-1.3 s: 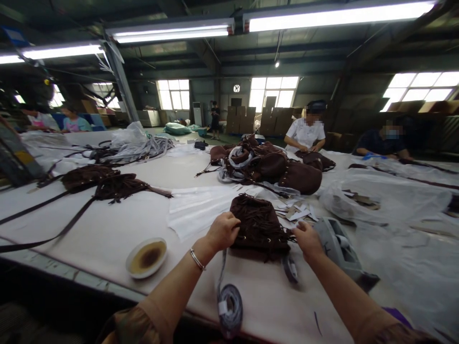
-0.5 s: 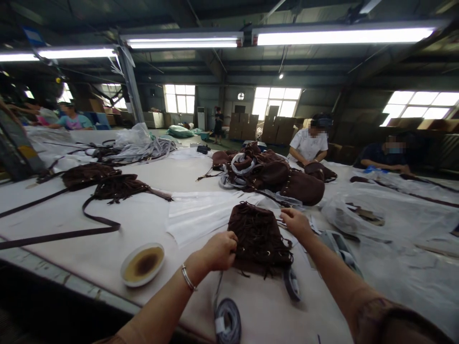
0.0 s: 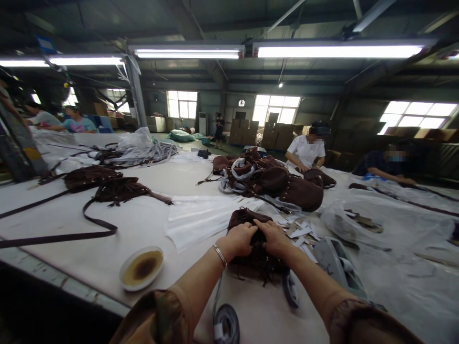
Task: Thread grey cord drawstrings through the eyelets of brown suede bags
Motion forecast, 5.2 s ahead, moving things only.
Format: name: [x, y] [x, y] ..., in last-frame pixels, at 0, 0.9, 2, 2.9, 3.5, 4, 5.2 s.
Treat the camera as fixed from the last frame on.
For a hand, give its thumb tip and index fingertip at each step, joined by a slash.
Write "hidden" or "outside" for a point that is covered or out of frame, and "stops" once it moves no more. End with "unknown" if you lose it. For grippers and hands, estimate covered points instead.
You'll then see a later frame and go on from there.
brown fringed suede bag: [254, 243] [256, 243] [251, 238] [252, 236] [253, 235] [259, 240] [267, 242]
left hand: [253, 249]/[260, 233] [222, 228]/[224, 221] [247, 262]/[244, 253] [256, 262]/[255, 256] [257, 249]/[265, 262] [264, 262]/[269, 267] [270, 265]/[277, 276]
right hand: [267, 243]/[256, 219] [280, 239]/[277, 241] [257, 252]/[247, 241] [268, 253]/[257, 253] [263, 253]/[252, 231] [276, 285]/[272, 285] [266, 287]/[265, 296]

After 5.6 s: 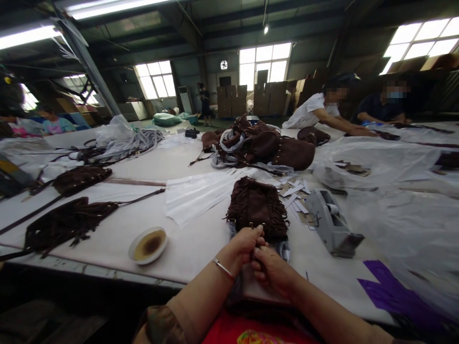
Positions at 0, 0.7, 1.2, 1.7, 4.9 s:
left hand: [264, 225]/[263, 235] [260, 231]/[261, 239] [259, 232]/[261, 241] [252, 231]/[263, 241] unknown
right hand: [251, 248]/[257, 254] [271, 236]/[262, 233] [251, 235]/[241, 226] [271, 234]/[261, 222] outside/[447, 296]

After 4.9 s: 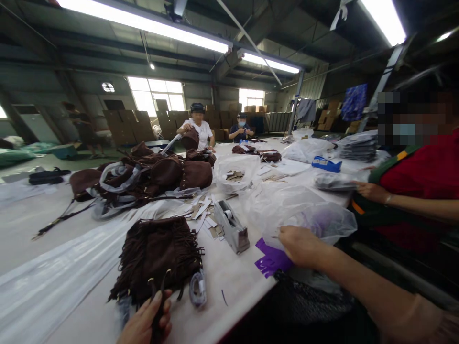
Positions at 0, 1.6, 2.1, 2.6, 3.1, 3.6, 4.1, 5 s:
brown fringed suede bag: hidden outside [85, 322] [89, 295] [140, 267] [146, 267] stops
narrow translucent wrapping strip: hidden hidden hidden outside [148, 307] [189, 343] outside outside
right hand: [289, 246]/[284, 247] outside outside [32, 338]/[79, 337] [149, 311]/[160, 308] [182, 330]/[196, 341] outside [170, 332]/[178, 343]

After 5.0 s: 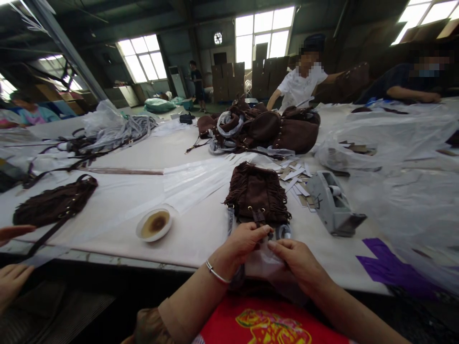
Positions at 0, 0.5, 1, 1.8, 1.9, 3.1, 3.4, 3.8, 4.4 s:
narrow translucent wrapping strip: [268, 256] [272, 255] [262, 240] [263, 231] [262, 231] [256, 234] [258, 233] [258, 232] [254, 232]
left hand: [273, 228]/[272, 232] [257, 213]/[254, 222] [259, 213]/[257, 220] [256, 213]/[256, 222] [254, 213]/[256, 223] [250, 224]/[251, 220] [251, 222]/[251, 221] [248, 218]/[251, 214] [246, 213]/[247, 211]
right hand: [269, 243]/[269, 253] [269, 238]/[266, 245] [265, 227]/[261, 230] [263, 217]/[260, 217] [262, 217]/[260, 218] [259, 216]/[259, 216] [262, 223]/[262, 216] stops

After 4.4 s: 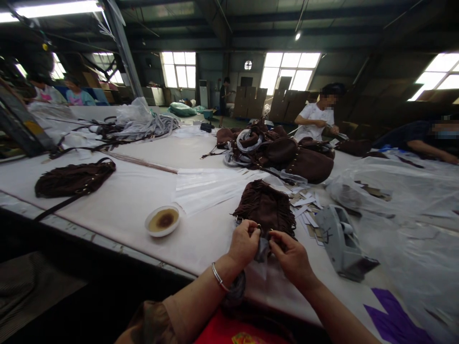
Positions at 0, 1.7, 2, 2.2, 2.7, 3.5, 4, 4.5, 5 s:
narrow translucent wrapping strip: [262, 251] [262, 252] [262, 258] [263, 258] [315, 285] hidden hidden hidden hidden
right hand: [271, 241]/[269, 234] [277, 232]/[273, 231] [276, 255]/[272, 265] [266, 264]/[263, 271] [322, 289]/[320, 295] unknown

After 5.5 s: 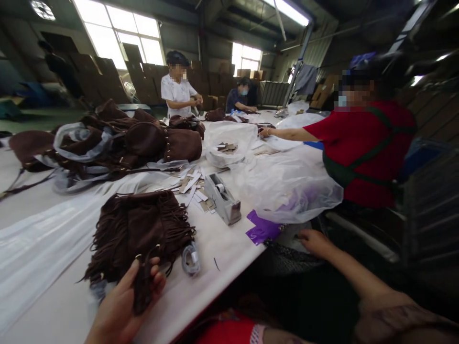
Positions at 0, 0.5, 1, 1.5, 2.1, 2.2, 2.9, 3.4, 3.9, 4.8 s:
brown fringed suede bag: [140, 237] [143, 235] [139, 235] [137, 236] [134, 242] [130, 244] [127, 244] [124, 246] [130, 241] [130, 240]
white tissue paper sheet: hidden hidden hidden hidden [218, 282] [181, 297] [153, 298] [146, 304] [154, 288] [159, 289]
left hand: [144, 263]/[155, 260] [146, 264]/[155, 261] [144, 264]/[155, 262] [142, 267]/[154, 263] [137, 268]/[151, 270] [129, 276]/[146, 278] [128, 313]/[120, 299] [128, 301]/[134, 290] unknown
right hand: [303, 237]/[303, 241] [283, 233]/[282, 233] [293, 239]/[294, 241] [300, 236]/[303, 240] [221, 247]/[217, 239] [187, 260]/[186, 251] [158, 268]/[162, 268] [127, 296]/[134, 289] [137, 289]/[146, 283] [156, 275]/[160, 282]

